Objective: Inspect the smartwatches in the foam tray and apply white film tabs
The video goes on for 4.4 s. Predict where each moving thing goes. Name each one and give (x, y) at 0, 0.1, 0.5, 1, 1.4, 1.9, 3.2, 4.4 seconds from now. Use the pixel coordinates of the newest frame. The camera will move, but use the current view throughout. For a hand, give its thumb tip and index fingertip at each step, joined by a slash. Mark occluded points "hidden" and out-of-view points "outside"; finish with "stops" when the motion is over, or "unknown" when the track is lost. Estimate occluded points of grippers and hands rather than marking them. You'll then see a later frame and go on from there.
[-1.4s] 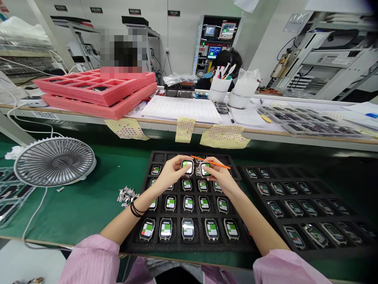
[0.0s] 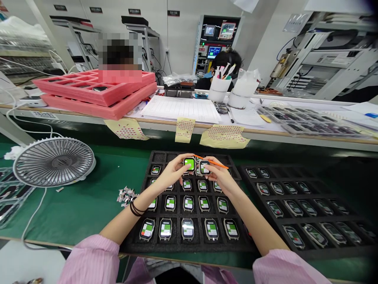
orange stick tool: (211, 162) (212, 162) (212, 162) (208, 164) (207, 164) (208, 163) (248, 185) (252, 187)
silver smartwatch body: (189, 164) (189, 165) (188, 166) (194, 171) (193, 174) (196, 169) (194, 171) (196, 173)
left hand: (193, 166)/(194, 155) (193, 166)/(194, 155) (190, 161)/(194, 156) (196, 178)/(200, 163) (194, 179)/(199, 167) (201, 177)/(203, 163) (198, 180)/(200, 162) (199, 183)/(202, 164)
right hand: (204, 164)/(203, 161) (204, 165)/(204, 161) (205, 164)/(204, 161) (203, 162)/(197, 162) (198, 178)/(194, 160) (202, 174)/(197, 162) (254, 172)/(229, 187) (249, 176)/(230, 189)

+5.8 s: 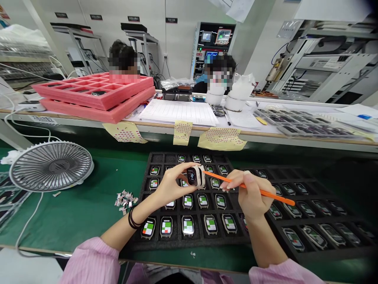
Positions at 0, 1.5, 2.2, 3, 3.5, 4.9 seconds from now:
orange stick tool: (249, 189) (253, 175) (214, 167) (195, 153) (177, 152) hidden
silver smartwatch body: (194, 176) (192, 172) (191, 170) (157, 156) (155, 160) (156, 157)
silver smartwatch body: (201, 176) (199, 171) (197, 172) (185, 160) (170, 159) hidden
left hand: (197, 185)/(200, 166) (195, 181)/(197, 164) (198, 181)/(197, 164) (160, 161)/(160, 152) (160, 161)/(161, 157) (188, 154)/(186, 152)
right hand: (245, 176)/(227, 189) (244, 166)/(226, 173) (199, 173)/(211, 173) (183, 163)/(189, 161) (168, 156)/(170, 152) unknown

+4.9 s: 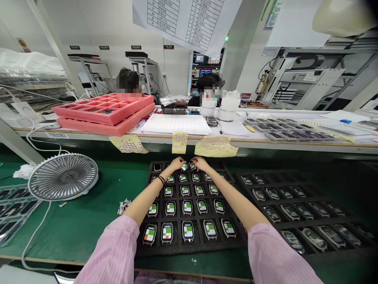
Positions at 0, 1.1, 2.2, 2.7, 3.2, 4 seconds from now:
orange stick tool: hidden (215, 164) (203, 170) (203, 170) (204, 170) (225, 161)
silver smartwatch body: (185, 166) (182, 169) (180, 170) (179, 171) (180, 170) (176, 167)
silver smartwatch body: hidden (202, 166) (190, 173) (189, 172) (190, 171) (211, 161)
left hand: (187, 163)/(185, 160) (184, 172)/(184, 164) (182, 169)/(183, 164) (182, 171)/(182, 166) (182, 169)/(183, 165) (179, 175)/(178, 157)

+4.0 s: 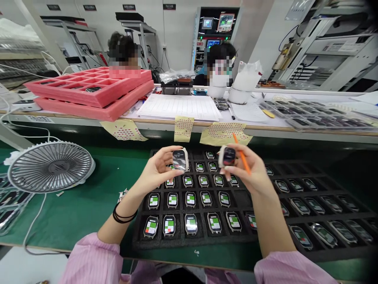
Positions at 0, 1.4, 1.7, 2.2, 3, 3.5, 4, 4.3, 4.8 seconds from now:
orange stick tool: (242, 155) (213, 160) (212, 160) (214, 161) (213, 160) (216, 160) (214, 161) (213, 160) (217, 159)
silver smartwatch body: (180, 160) (186, 165) (186, 164) (184, 168) (183, 166) (185, 165) (186, 163) (184, 164) (183, 166)
silver smartwatch body: (228, 157) (200, 165) (200, 164) (202, 166) (201, 165) (205, 166) (203, 164) (201, 163) (208, 166)
left hand: (183, 171)/(181, 149) (186, 163)/(188, 159) (188, 167)/(188, 157) (188, 163)/(187, 163) (185, 160)/(185, 160) (188, 164)/(188, 158) (188, 165)/(188, 157) (187, 163)/(186, 157) (187, 162)/(185, 160)
right hand: (227, 168)/(228, 149) (202, 163)/(198, 159) (199, 168)/(198, 158) (201, 165)/(200, 159) (201, 164)/(199, 160) (203, 160)/(203, 160) (201, 164)/(201, 159) (200, 169)/(201, 158) (203, 162)/(206, 161)

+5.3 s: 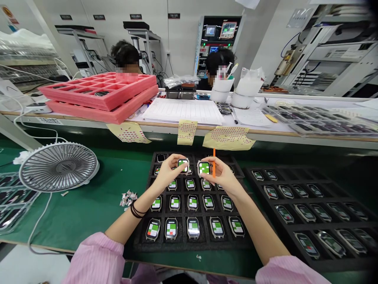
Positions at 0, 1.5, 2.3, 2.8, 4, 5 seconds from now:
orange stick tool: (214, 163) (213, 164) (217, 163) (214, 166) (208, 174) (246, 180)
silver smartwatch body: (183, 166) (186, 164) (185, 165) (196, 172) (196, 183) (192, 175)
silver smartwatch body: (204, 168) (201, 166) (207, 169) (204, 171) (204, 182) (199, 174)
left hand: (189, 165)/(185, 160) (188, 163)/(187, 158) (189, 163)/(188, 159) (196, 179)/(198, 165) (199, 189)/(205, 175) (195, 185)/(198, 166)
right hand: (201, 173)/(202, 163) (203, 170)/(201, 160) (205, 164)/(205, 163) (204, 166)/(199, 164) (200, 188)/(197, 172) (239, 175)/(219, 180)

